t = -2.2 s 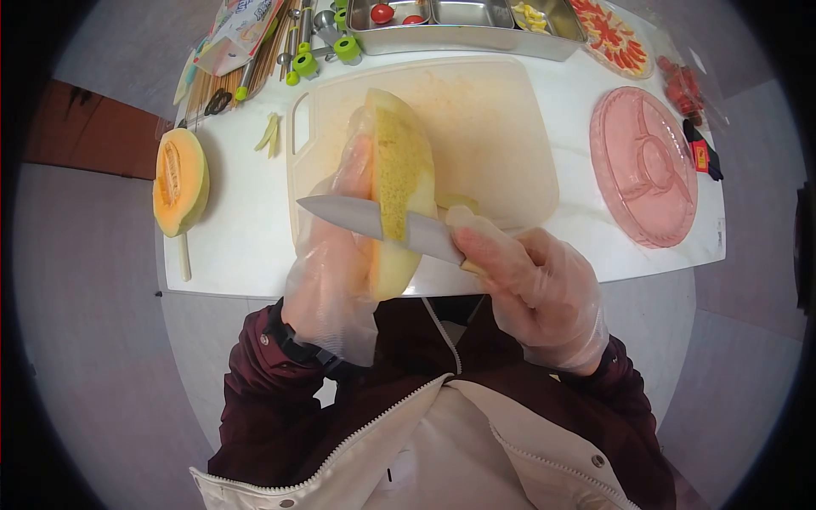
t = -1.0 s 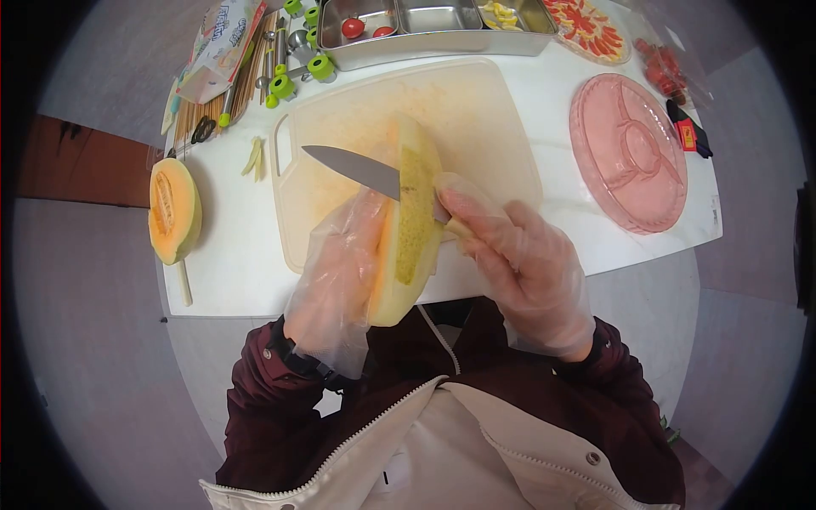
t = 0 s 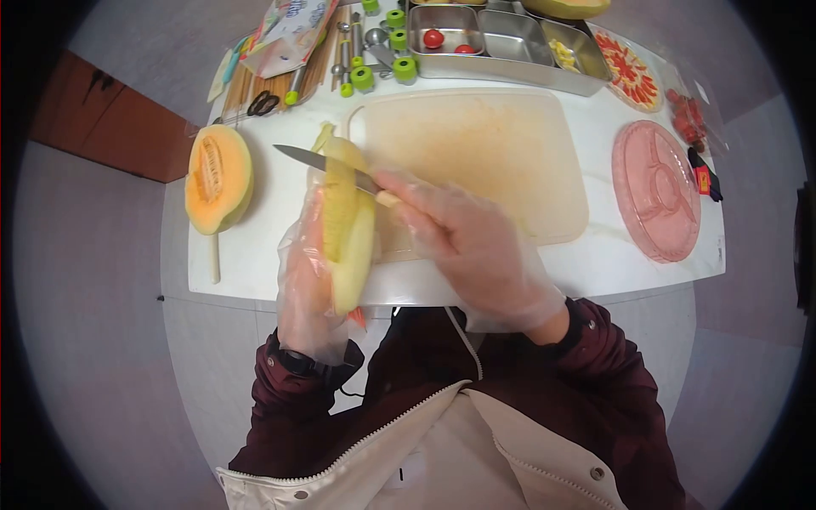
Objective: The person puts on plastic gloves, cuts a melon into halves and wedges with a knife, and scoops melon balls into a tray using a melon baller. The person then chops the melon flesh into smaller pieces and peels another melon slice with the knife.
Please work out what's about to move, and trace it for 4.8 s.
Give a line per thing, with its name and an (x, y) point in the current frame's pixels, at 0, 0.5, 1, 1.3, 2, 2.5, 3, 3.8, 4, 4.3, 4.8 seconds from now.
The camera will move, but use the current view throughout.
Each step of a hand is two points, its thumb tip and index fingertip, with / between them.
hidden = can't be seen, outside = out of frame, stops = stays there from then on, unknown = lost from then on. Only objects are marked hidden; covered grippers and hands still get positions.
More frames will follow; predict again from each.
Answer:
melon wedge: (348, 227) (275, 235) (263, 220) (267, 219) (304, 214) (305, 216) (304, 217) (301, 219) (310, 221) (322, 227) (280, 237)
knife with cream handle: (372, 186) (303, 143) (342, 153) (321, 172) (386, 262) (390, 257) (398, 261) (407, 271) (412, 265) (400, 243) (338, 218)
long melon peel strip: hidden (261, 159) (253, 188) stops
left hand: (316, 199)/(351, 190) (272, 215)/(273, 185) (252, 201)/(269, 178) (255, 206)/(287, 178) (313, 205)/(300, 173) (326, 229)/(320, 189) (327, 229)/(320, 187) (308, 248)/(316, 196) (343, 234)/(326, 201) (340, 227)/(352, 212) (288, 240)/(292, 215)
right hand: (412, 217)/(393, 176) (321, 157)/(317, 138) (372, 151)/(373, 141) (383, 211)/(347, 163) (439, 282)/(395, 236) (438, 278)/(398, 231) (446, 290)/(413, 241) (459, 296)/(422, 251) (462, 289)/(427, 244) (450, 270)/(413, 221) (375, 246)/(344, 201)

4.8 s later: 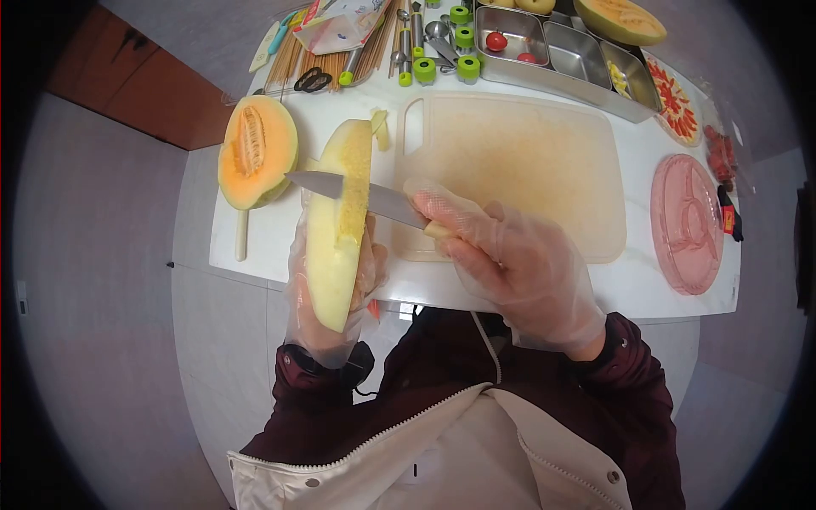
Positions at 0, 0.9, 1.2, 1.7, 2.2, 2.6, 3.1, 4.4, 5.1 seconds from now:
melon wedge: (338, 224) (322, 223) (306, 218) (344, 232) (366, 230) (369, 226) (316, 219) (310, 227) (256, 246)
knife with cream handle: (411, 214) (372, 133) (368, 119) (404, 234) (434, 238) (423, 211) (378, 179) (373, 203) (409, 160)
melon peel strip: hidden (366, 178) (335, 221) stops
left hand: (351, 230)/(351, 203) (324, 225)/(337, 208) (312, 214)/(321, 191) (321, 237)/(341, 222) (357, 253)/(375, 215) (359, 260)/(383, 219) (293, 237)/(349, 207) (266, 257)/(333, 218) (229, 305)/(283, 257)
right hand: (444, 248)/(422, 197) (396, 160)/(389, 137) (383, 148)/(380, 118) (457, 270)/(418, 214) (481, 273)/(448, 219) (455, 247)/(437, 192) (413, 205)/(396, 153) (409, 235)/(379, 182) (426, 189)/(414, 156)

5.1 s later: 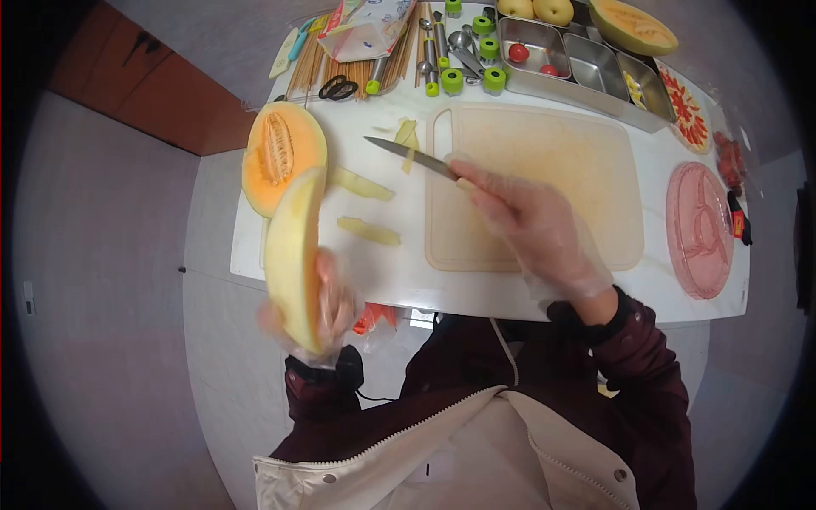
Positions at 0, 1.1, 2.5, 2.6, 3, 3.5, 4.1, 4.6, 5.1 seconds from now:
melon wedge: (293, 256) (314, 261) (318, 172) (318, 173) (313, 220) (337, 267) (353, 203) (351, 184) (493, 193)
knife with cream handle: (449, 172) (438, 175) (506, 184) (540, 186) (610, 206) (580, 205) (450, 107) (626, 183) (624, 183)
long melon peel strip: (361, 185) (361, 185) (361, 185) (361, 185) (361, 185) (361, 185) (382, 151) (373, 146) (373, 146)
melon peel strip: (369, 231) (369, 231) (369, 231) (369, 231) (369, 231) (369, 231) (388, 178) (396, 162) (396, 162)
left hand: (263, 316)/(322, 267) (291, 292)/(344, 242) (296, 161)/(339, 136) (290, 155)/(338, 134) (279, 204)/(320, 175) (334, 274)/(355, 243) (345, 189)/(358, 173) (340, 165)/(360, 165) (486, 173)/(494, 161)
right hand: (467, 201)/(453, 168) (461, 213)/(444, 172) (533, 237)/(537, 187) (557, 231)/(562, 190) (607, 254)/(617, 229) (591, 244)/(598, 217) (446, 157)/(453, 151) (632, 217)/(640, 199) (640, 233)/(647, 199)

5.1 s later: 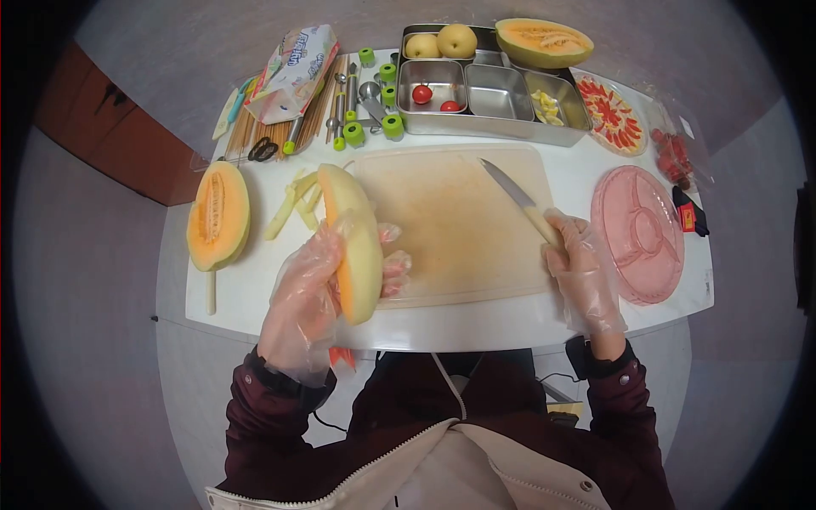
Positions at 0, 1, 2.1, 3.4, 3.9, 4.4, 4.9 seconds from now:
melon wedge: (353, 240) (323, 232) (262, 281) (276, 270) (272, 275) (273, 271) (301, 243)
steel melon baller with green trim: hidden (337, 102) (337, 102) hidden hidden (363, 71) (432, 213)
left hand: (332, 225)/(363, 210) (286, 242)/(341, 224) (232, 290)/(284, 285) (242, 281)/(297, 278) (254, 286)/(296, 271) (250, 278)/(296, 270) (264, 248)/(319, 232)
right hand: (552, 251)/(555, 216) (565, 272)/(573, 237) (369, 99)/(378, 96) (329, 128)/(340, 115) (322, 120)/(337, 109) (370, 65)/(382, 65) (504, 258)/(503, 250)

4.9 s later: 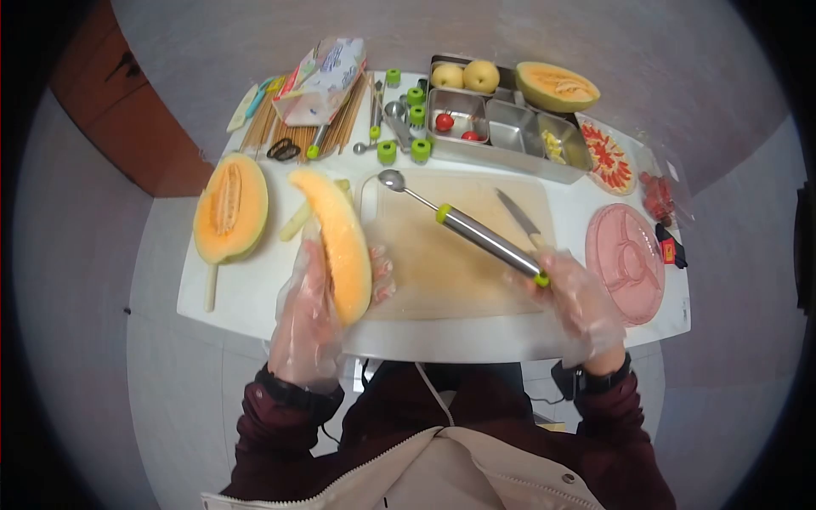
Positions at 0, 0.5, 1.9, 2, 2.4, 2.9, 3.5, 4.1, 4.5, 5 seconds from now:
melon wedge: (342, 242) (417, 238) (436, 239) (437, 242) (434, 243) stops
steel melon baller with green trim: (467, 228) (481, 294) (511, 296) (510, 296) (504, 294) (496, 290) (495, 285) (492, 278) stops
left hand: (306, 242)/(358, 235) (398, 231)/(425, 239) (449, 313)/(418, 228) (443, 319)/(417, 229) (436, 320)/(412, 234) (417, 316)/(403, 234) (414, 319)/(405, 239) (403, 332)/(408, 253) (404, 323)/(414, 239) (400, 317)/(416, 233)
right hand: (534, 269)/(527, 265) (542, 325)/(535, 339) (539, 315)/(516, 272) (539, 312)/(515, 272) (535, 308)/(509, 270) (525, 306)/(504, 260) (540, 295)/(502, 268) (548, 276)/(497, 257) (538, 280)/(498, 256) (515, 284)/(493, 259)

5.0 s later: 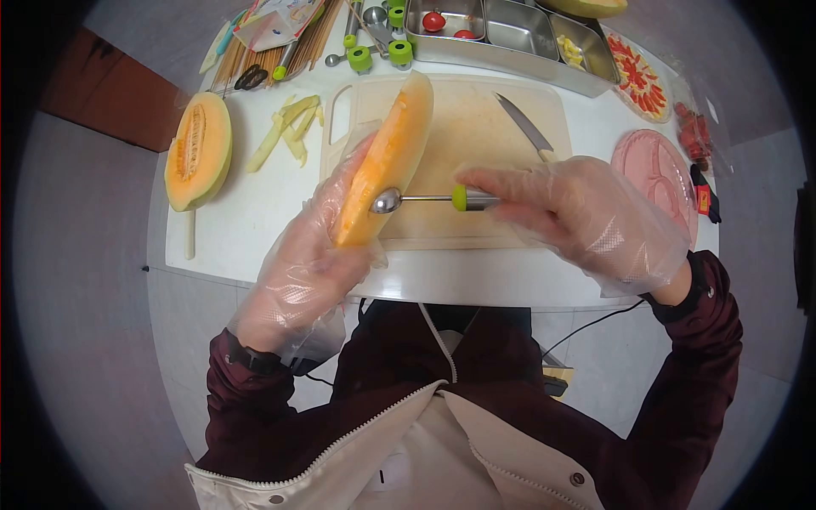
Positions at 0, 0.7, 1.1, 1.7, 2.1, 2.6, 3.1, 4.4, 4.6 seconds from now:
melon wedge: (389, 161) (350, 137) (358, 130) (354, 135) (344, 141) (334, 133) (372, 149) (397, 186) (392, 184)
steel melon baller with green trim: (476, 198) (452, 214) (464, 204) (441, 228) (419, 241) (421, 239) (447, 242) (681, 256) (678, 253)
melon ball: hidden hidden hidden hidden hidden (355, 162) (386, 161) (682, 211) (671, 206)
left hand: (352, 256)/(371, 147) (348, 239)/(333, 136) (359, 233)/(332, 128) (360, 234)/(333, 128) (355, 236)/(322, 132) (371, 226)/(314, 131) (388, 269)/(421, 206) (413, 225)/(396, 166) (406, 228)/(394, 163)
right hand: (505, 215)/(476, 179) (468, 241)/(443, 206) (482, 231)/(494, 213) (443, 250)/(461, 250) (425, 259)/(428, 270) (429, 268)/(424, 295) (464, 244)/(442, 297) (683, 267)/(670, 260) (673, 269)/(677, 254)

